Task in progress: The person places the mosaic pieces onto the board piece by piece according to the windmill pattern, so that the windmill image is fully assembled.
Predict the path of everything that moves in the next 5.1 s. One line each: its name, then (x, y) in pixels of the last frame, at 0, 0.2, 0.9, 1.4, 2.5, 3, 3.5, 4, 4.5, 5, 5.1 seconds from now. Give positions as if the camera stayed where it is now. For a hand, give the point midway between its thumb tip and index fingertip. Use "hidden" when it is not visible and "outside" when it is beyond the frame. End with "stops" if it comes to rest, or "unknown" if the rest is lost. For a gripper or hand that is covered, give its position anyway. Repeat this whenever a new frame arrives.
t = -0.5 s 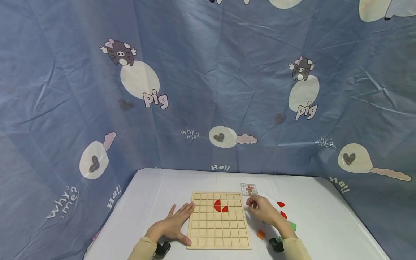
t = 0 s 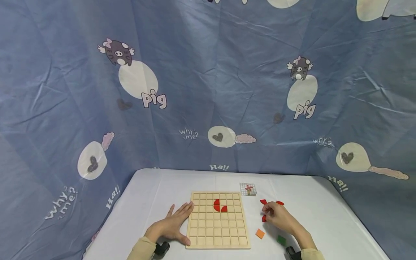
red quarter-circle mosaic piece: (264, 219) (264, 219) (264, 218) (263, 214) (263, 214) (262, 214) (262, 211) (251, 207) (241, 205) (235, 207) (235, 207)
right hand: (260, 214) (261, 218) (259, 219) (258, 216) (256, 215) (257, 215) (256, 213) (246, 208) (234, 207) (230, 207) (229, 207)

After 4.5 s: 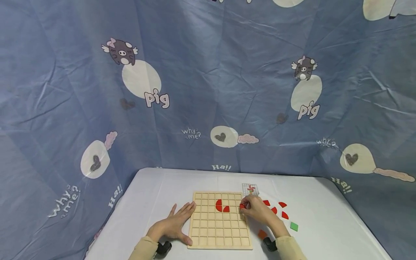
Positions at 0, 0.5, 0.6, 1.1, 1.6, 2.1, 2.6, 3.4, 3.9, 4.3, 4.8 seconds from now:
red quarter-circle mosaic piece: (243, 206) (238, 208) (237, 208) (235, 208) stops
right hand: (236, 208) (232, 208) (231, 208) (228, 209) (228, 209) (227, 210) (227, 210) (235, 205) (257, 203) (272, 204) (276, 206)

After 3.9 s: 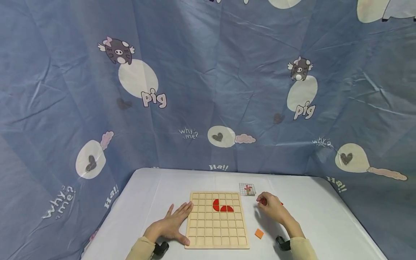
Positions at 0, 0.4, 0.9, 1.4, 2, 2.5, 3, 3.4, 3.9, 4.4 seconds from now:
right hand: (254, 203) (269, 203) (273, 205) (267, 208) (266, 210) (267, 211) (266, 212) (266, 211) (267, 212) (262, 211)

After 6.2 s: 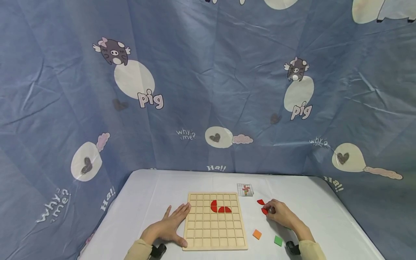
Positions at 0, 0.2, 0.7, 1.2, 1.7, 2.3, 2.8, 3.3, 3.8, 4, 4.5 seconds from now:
red quarter-circle mosaic piece: (265, 211) (264, 211) (264, 211) (263, 210) (257, 209) (240, 208) (226, 211) (212, 213) (207, 216) stops
right hand: (261, 212) (261, 212) (261, 212) (259, 212) (253, 211) (236, 210) (222, 212) (209, 215) (203, 216) stops

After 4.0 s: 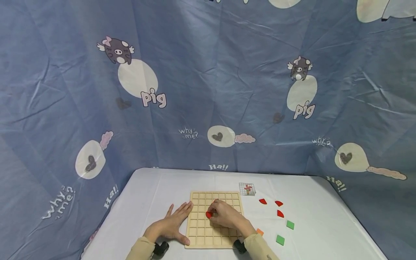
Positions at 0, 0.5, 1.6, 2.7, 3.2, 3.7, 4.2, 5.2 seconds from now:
right hand: (205, 215) (205, 215) (205, 213) (258, 201) stops

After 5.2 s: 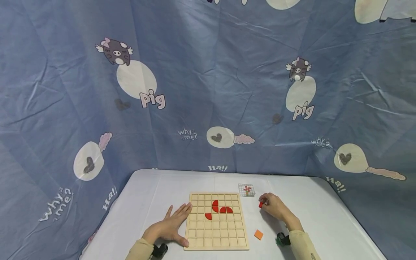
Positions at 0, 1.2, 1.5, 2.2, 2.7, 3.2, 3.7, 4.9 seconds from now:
red quarter-circle mosaic piece: (261, 204) (261, 203) (261, 203) (261, 204) (261, 204) (261, 204) (261, 205) (252, 205)
right hand: (256, 203) (255, 204) (255, 205) (254, 204) (254, 204) (256, 204) (257, 206) (245, 205)

